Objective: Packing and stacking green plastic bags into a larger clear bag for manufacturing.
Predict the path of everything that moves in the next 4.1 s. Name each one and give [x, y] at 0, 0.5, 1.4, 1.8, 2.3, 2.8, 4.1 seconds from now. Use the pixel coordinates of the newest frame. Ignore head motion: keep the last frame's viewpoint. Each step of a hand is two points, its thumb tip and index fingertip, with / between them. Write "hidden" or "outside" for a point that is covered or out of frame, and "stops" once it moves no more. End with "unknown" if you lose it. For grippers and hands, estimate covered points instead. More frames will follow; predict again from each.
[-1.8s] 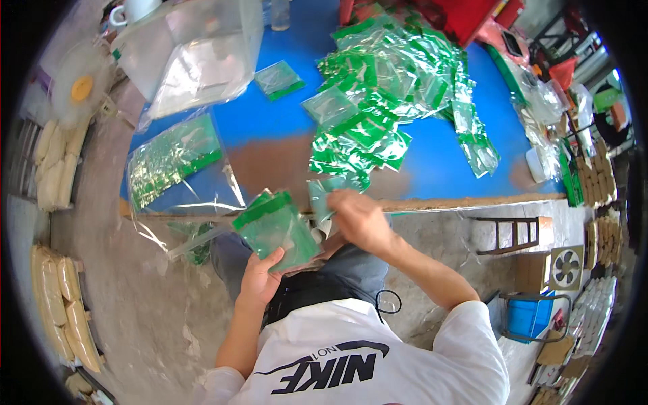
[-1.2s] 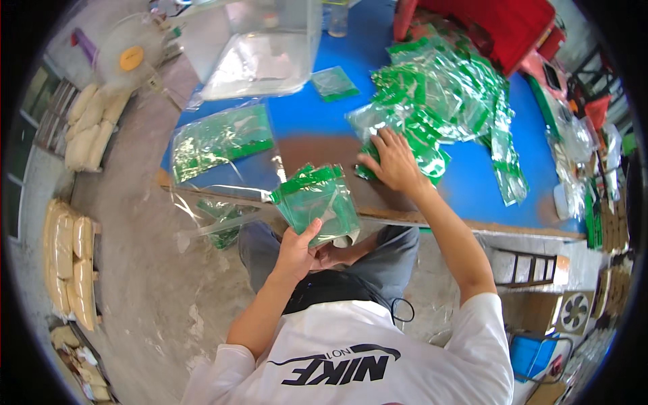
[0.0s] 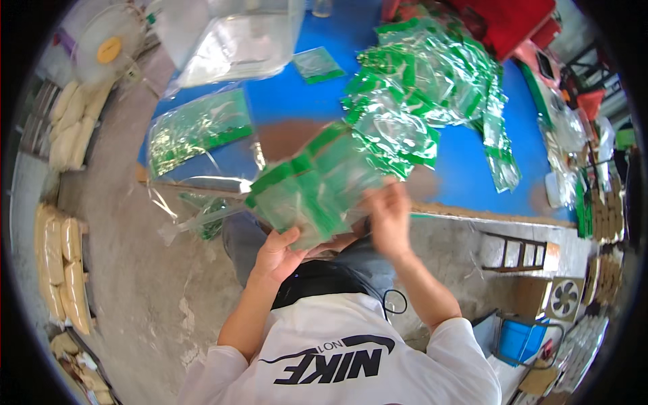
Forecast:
stack of green plastic bags: [299, 202] [300, 199] [301, 203] [311, 213] [316, 200] [306, 209] [310, 211]
left hand: [300, 225]/[310, 208] [301, 228]/[305, 209] [299, 220]/[316, 208] [310, 237]/[314, 216] [310, 222]/[320, 206] [300, 236]/[310, 214] [313, 236]/[314, 212]
right hand: [369, 191]/[369, 186] [349, 207]/[340, 190] [343, 222]/[343, 215] [399, 124]/[410, 119] [367, 212]/[373, 192] [351, 221]/[351, 208] [372, 185]/[376, 162]

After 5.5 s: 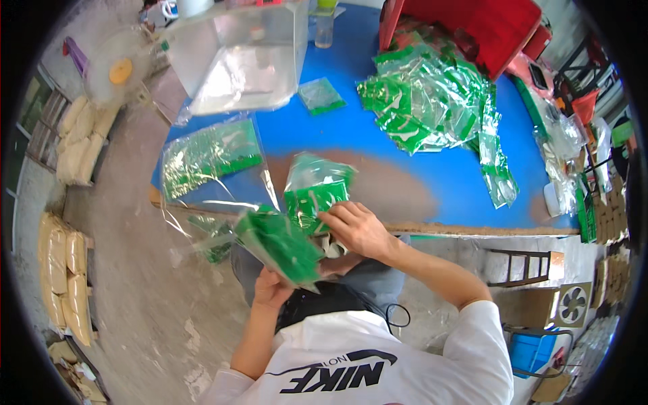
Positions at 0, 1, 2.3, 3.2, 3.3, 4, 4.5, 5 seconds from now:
stack of green plastic bags: [280, 247] [288, 235] [295, 236] [312, 235] [303, 236] [309, 236] [306, 230] [292, 232]
left hand: [278, 274]/[288, 245] [290, 262]/[288, 239] [284, 266]/[292, 244] [307, 255]/[307, 236] [293, 258]/[296, 240] [295, 260]/[306, 242] [292, 253]/[305, 237] [288, 259]/[294, 239]
right hand: [335, 230]/[327, 205] [300, 113]/[305, 109] [384, 102]/[408, 87] [347, 213]/[349, 185] [359, 195]/[376, 156] [389, 126]/[401, 113] [378, 132]/[387, 113] [343, 177]/[346, 169]

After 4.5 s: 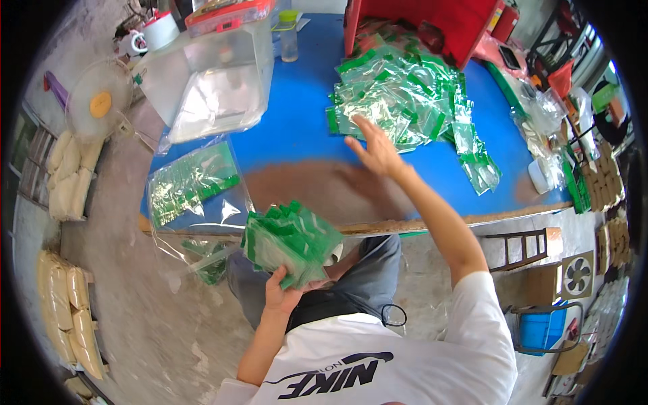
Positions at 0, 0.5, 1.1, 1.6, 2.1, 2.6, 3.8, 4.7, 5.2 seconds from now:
stack of green plastic bags: [291, 243] [278, 246] [290, 245] [291, 236] [284, 183] [308, 177] [291, 214] [315, 188] [331, 179]
left hand: [279, 266]/[291, 249] [277, 272]/[281, 253] [290, 274]/[293, 251] [282, 269]/[299, 247] [297, 215]/[288, 193] [318, 211]/[294, 155] [288, 243]/[294, 202] [260, 242]/[224, 204] [196, 256]/[195, 231]
right hand: [348, 140]/[355, 121] [320, 188]/[322, 180] [380, 138]/[397, 126] [360, 152]/[364, 144] [319, 214]/[335, 155] [311, 210]/[326, 163] [319, 200]/[282, 241] [322, 220]/[358, 156] [334, 199]/[362, 152]

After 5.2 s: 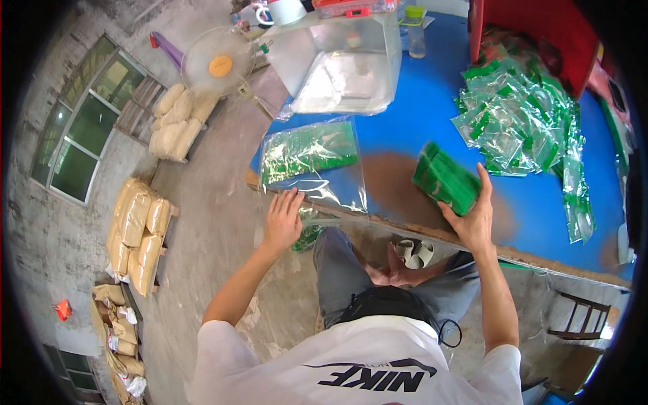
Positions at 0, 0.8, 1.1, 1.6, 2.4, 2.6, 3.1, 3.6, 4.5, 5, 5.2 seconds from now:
stack of green plastic bags: [447, 179] [440, 172] [398, 206] [363, 155] [360, 166] [359, 172] [368, 172] [361, 171] [369, 174] [358, 166] [367, 162]
large clear plastic bag: [313, 169] [345, 182] [357, 181] [369, 177] [377, 172] [378, 177] [387, 192] [383, 189] [388, 197] [381, 194] [386, 186]
left hand: [294, 216]/[301, 193] [378, 197]/[377, 192] [371, 181]/[368, 178] [419, 180]/[413, 165] [317, 153]/[321, 139] [326, 157]/[327, 138] [347, 185]/[339, 135] [349, 186]/[341, 135] [350, 187]/[353, 140] [355, 172]/[356, 128] [398, 195]/[401, 160]
right hand: [444, 201]/[481, 161] [443, 193]/[479, 156] [410, 215]/[407, 196] [372, 178]/[364, 162] [373, 156]/[408, 145] [370, 178]/[402, 148] [393, 161]/[405, 157] [393, 152]/[406, 156] [410, 160]/[413, 162] [421, 209]/[421, 201] [496, 134]/[510, 103]

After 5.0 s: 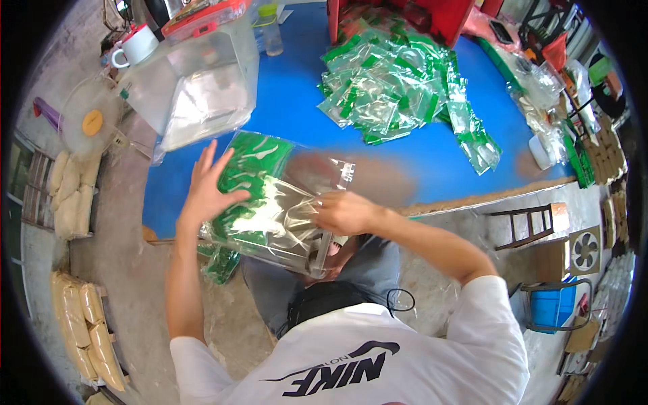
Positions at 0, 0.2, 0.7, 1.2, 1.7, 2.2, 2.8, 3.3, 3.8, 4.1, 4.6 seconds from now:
stack of green plastic bags: [246, 184] [253, 177] [199, 166] [191, 172] stops
large clear plastic bag: [275, 205] [279, 195] [210, 183] [202, 196] stops
stack of green plastic bags: hidden hidden hidden [297, 223] [293, 228] [297, 233] [294, 226] [296, 237] [320, 253] [286, 231] [272, 225]
loose pile of green plastic bags: [387, 87] [397, 81] [376, 113] [368, 110] stops
left hand: [243, 193]/[231, 148] [293, 200]/[284, 165] [212, 204]/[219, 180] [308, 237]/[320, 229] [294, 246]/[286, 234] [281, 254]/[283, 242] [298, 249]/[294, 233] [295, 258]/[298, 241] [312, 266]/[307, 256] [295, 253]/[286, 236] [292, 246]/[279, 234]
right hand: [319, 206]/[316, 198] [376, 107]/[384, 73] [349, 144]/[361, 104] [318, 244]/[312, 225] [317, 169]/[327, 156] [336, 244]/[316, 240] [326, 193]/[331, 177] [333, 250]/[317, 242] [335, 240]/[326, 233] [362, 213]/[379, 189] [363, 214]/[365, 207]

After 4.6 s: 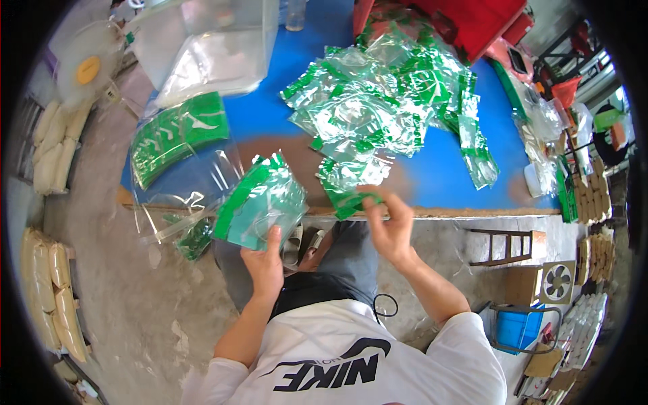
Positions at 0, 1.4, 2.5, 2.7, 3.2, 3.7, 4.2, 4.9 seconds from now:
stack of green plastic bags: [260, 205] [272, 221] [270, 218] [260, 223] [313, 248] [271, 223] [270, 222] [282, 218]
left hand: [280, 230]/[266, 215] [271, 243]/[274, 223] [267, 247]/[260, 215] [257, 255]/[247, 222] [303, 276]/[307, 242] [274, 246]/[274, 225] [274, 244]/[271, 221] [282, 245]/[273, 218]
right hand: [363, 205]/[365, 198] [340, 235]/[335, 200] [401, 230]/[399, 236] [432, 203]/[423, 199] [375, 225]/[366, 224] [317, 225]/[307, 204] [340, 191]/[331, 182] [313, 172]/[311, 177]

